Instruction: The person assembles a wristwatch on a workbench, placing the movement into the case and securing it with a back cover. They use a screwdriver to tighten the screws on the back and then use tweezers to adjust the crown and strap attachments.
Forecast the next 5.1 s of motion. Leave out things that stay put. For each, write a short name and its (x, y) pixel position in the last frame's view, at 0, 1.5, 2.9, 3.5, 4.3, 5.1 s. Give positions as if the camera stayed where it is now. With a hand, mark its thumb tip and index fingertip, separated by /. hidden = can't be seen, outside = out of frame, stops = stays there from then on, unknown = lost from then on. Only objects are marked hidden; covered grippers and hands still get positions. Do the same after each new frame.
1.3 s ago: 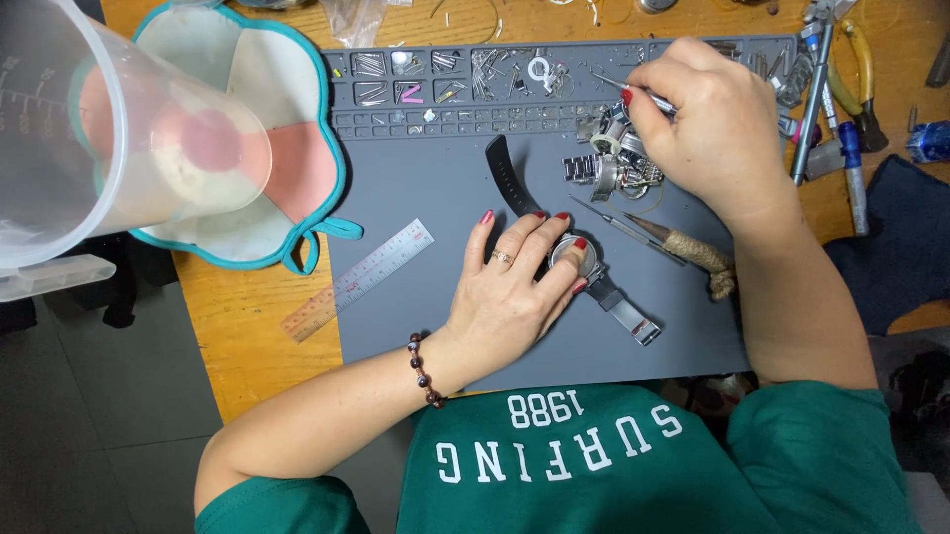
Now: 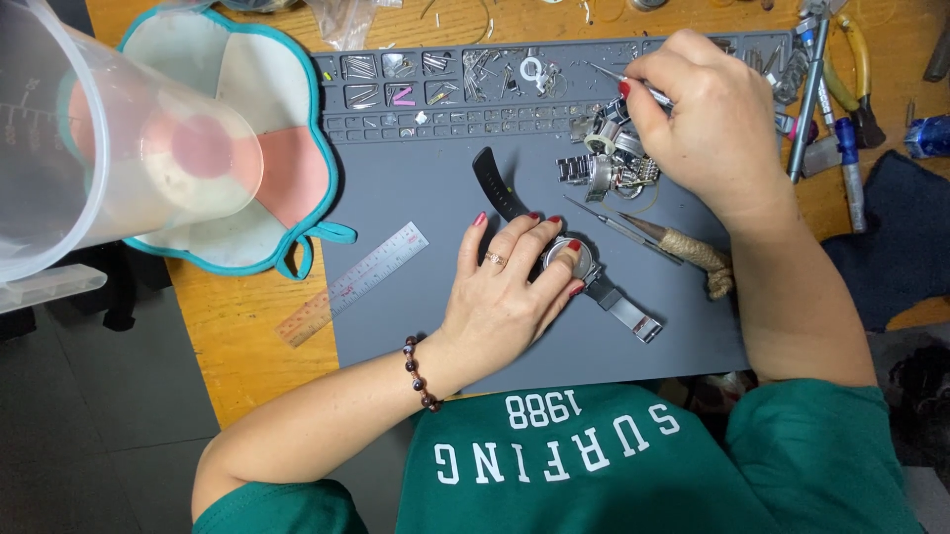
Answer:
small silver screwdriver with white cap: (647, 92) (666, 280) (660, 277) (662, 277) (662, 274) hidden
left hand: (575, 275)/(566, 256) (553, 270)/(578, 261) (559, 271)/(574, 269) stops
right hand: (635, 82)/(631, 75) (671, 283)/(660, 275) (651, 276)/(644, 269) (655, 278)/(647, 269) (658, 273)/(648, 267) (646, 274)/(640, 273)

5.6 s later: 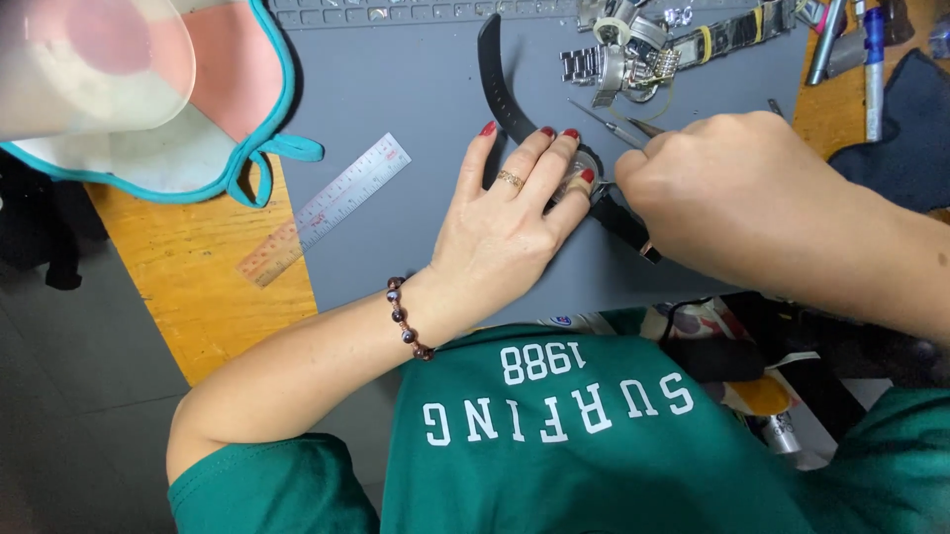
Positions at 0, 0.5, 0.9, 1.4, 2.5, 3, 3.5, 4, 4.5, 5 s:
black wristwatch: (579, 174) (572, 183) (577, 179) (573, 189) (573, 180) (576, 179) (576, 189) (557, 203) (559, 213) (560, 212)
left hand: (563, 190)/(577, 183) (576, 205)/(583, 150) (590, 201)/(587, 145) (564, 207)/(588, 153) (571, 210)/(590, 185) (570, 205)/(593, 183) (585, 210)/(589, 180) (538, 224)/(525, 211) (567, 249)/(577, 217) (572, 256)/(585, 229)
right hand: (667, 232)/(658, 188) (674, 189)/(654, 186) (663, 188)/(637, 179) (669, 199)/(633, 176) (641, 192)/(633, 186) (657, 199)/(651, 176) (656, 159)/(683, 168) outside outside outside

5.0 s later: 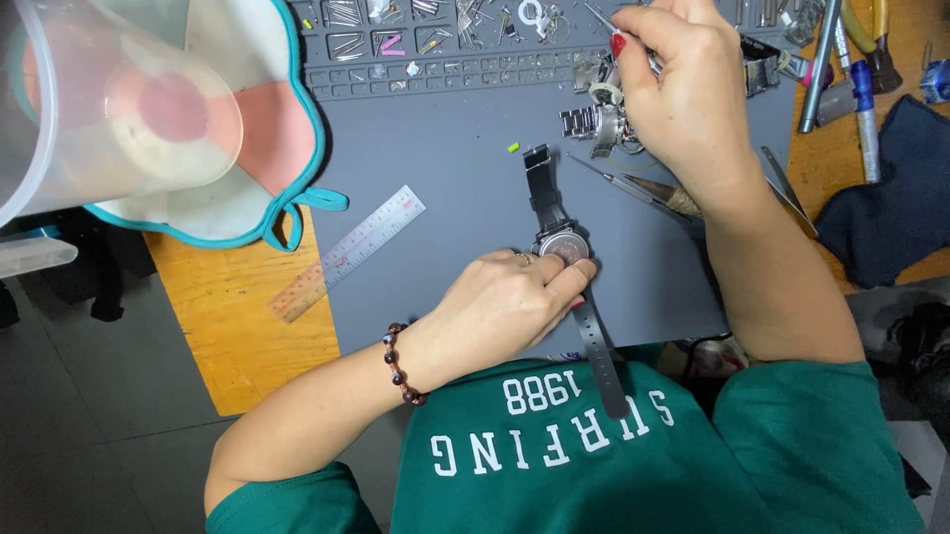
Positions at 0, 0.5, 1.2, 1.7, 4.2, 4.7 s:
left hand: (576, 293)/(588, 267) (575, 290)/(590, 265) (573, 288)/(589, 266) (548, 223)/(548, 215) (523, 194)/(527, 189) (524, 197)/(529, 192)

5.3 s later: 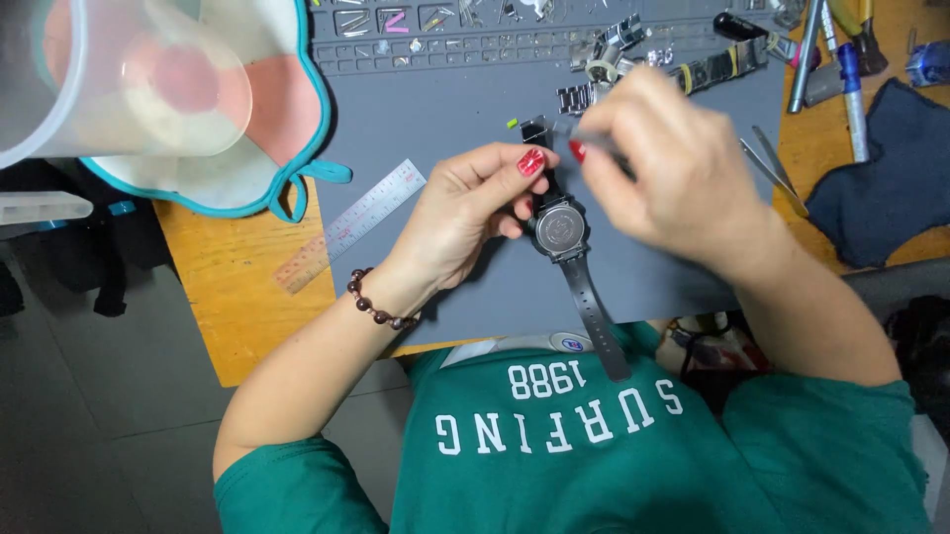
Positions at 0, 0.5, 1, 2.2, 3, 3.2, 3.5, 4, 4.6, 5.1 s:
black wristwatch: (560, 228) (560, 228) (560, 228) (560, 228) (563, 236) (563, 234) (582, 235) (536, 205) (535, 227) (535, 224)
small silver screwdriver with white cap: (591, 142) (560, 193) (605, 203) (641, 213) (626, 220) (637, 216) (654, 210) stops
left hand: (537, 168)/(555, 166) (536, 178)/(547, 175) (534, 164)/(548, 172) (523, 149)/(547, 164) (547, 217)/(526, 200) (566, 253)/(536, 207) (596, 262)/(586, 211) (557, 207)/(551, 179) (535, 206)/(512, 206) (535, 203)/(495, 211)
right hand: (592, 130)/(598, 127) (570, 194)/(559, 174) (607, 202)/(575, 185) (640, 220)/(631, 202) (634, 222)/(627, 207) (609, 245)/(602, 195) (611, 229)/(599, 181) (637, 175)/(578, 161) (680, 204)/(616, 168) (797, 198)/(780, 169)

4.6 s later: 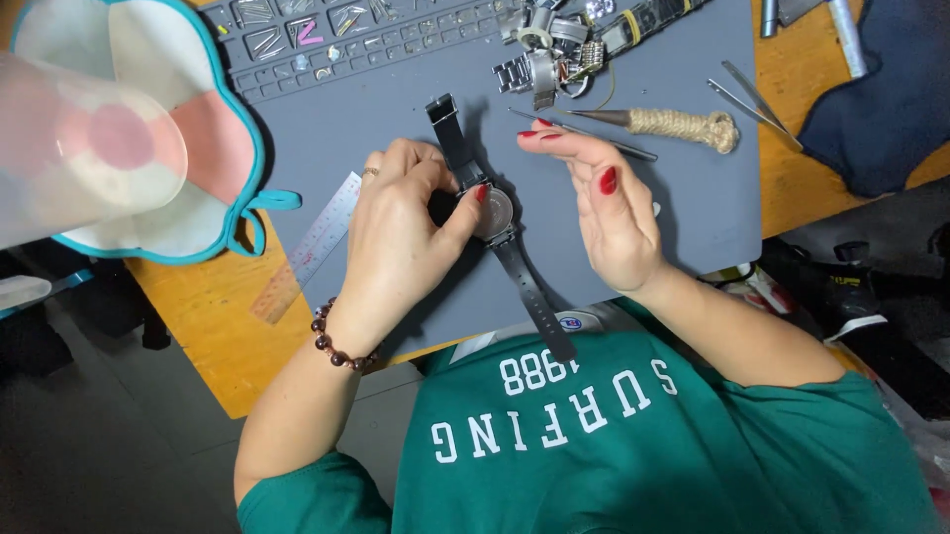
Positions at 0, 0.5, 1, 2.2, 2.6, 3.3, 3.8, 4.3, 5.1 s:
black wristwatch: (490, 212) (485, 209) (495, 211) (519, 231) (521, 233) (521, 234) (519, 233) (513, 243) (513, 243)
metal tweezers: (757, 105) (757, 105) (808, 108) (608, 242) (624, 227) (609, 220) (611, 206) (588, 236) (542, 244)
left hand: (472, 196)/(450, 199) (469, 193)/(431, 209) (476, 180)/(451, 187) (524, 247)/(512, 181) (524, 250)/(511, 183) (527, 251)/(512, 185) (519, 237)/(515, 185) (477, 201)/(504, 208) (458, 197)/(489, 197)
right hand: (612, 171)/(544, 141) (744, 141)/(721, 110) (842, 125)/(833, 128) (586, 235)/(587, 206) (602, 211)/(611, 191) (588, 202)/(596, 185) (591, 190)/(590, 174) (546, 228)/(542, 214) (512, 244)/(495, 225)

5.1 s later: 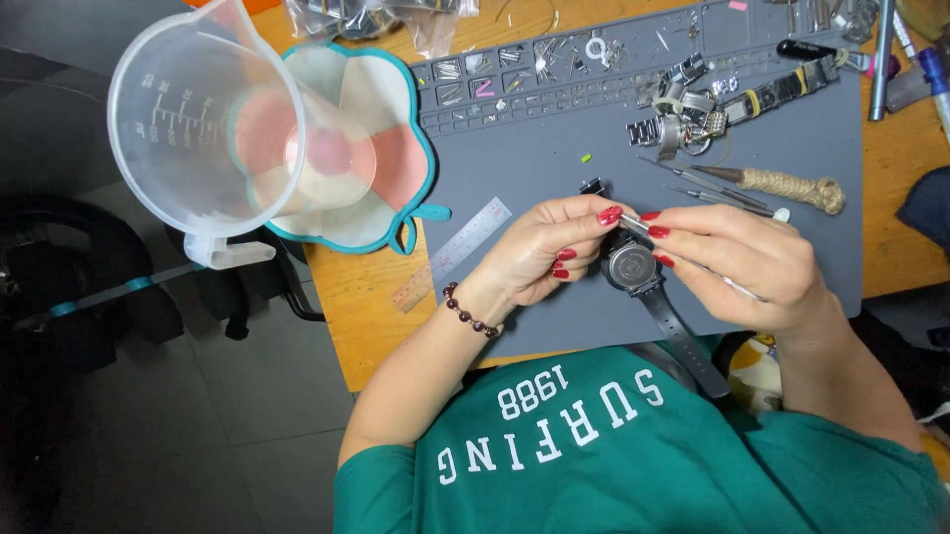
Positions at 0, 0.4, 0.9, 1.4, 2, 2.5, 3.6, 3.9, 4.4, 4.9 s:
metal tweezers: (692, 260) (739, 255) (782, 203) (737, 152) (741, 192) (765, 223) (689, 255) (685, 257) (698, 254) (725, 244)
left hand: (611, 217)/(635, 221) (606, 201)/(616, 216) (627, 180)/(641, 196) (624, 197)/(645, 213) (627, 201)/(641, 221) (616, 206)/(618, 224) (622, 291)/(637, 256) (622, 291)/(641, 257) (626, 294)/(639, 255) (630, 292)/(642, 256)
right hand: (667, 256)/(657, 239) (714, 256)/(710, 232) (731, 215)/(727, 193) (705, 177)/(702, 145) (696, 204)/(703, 187) (708, 234)/(716, 215) (650, 256)/(655, 245) (644, 257)/(649, 245) (660, 253)/(669, 239) (689, 240)/(700, 228)

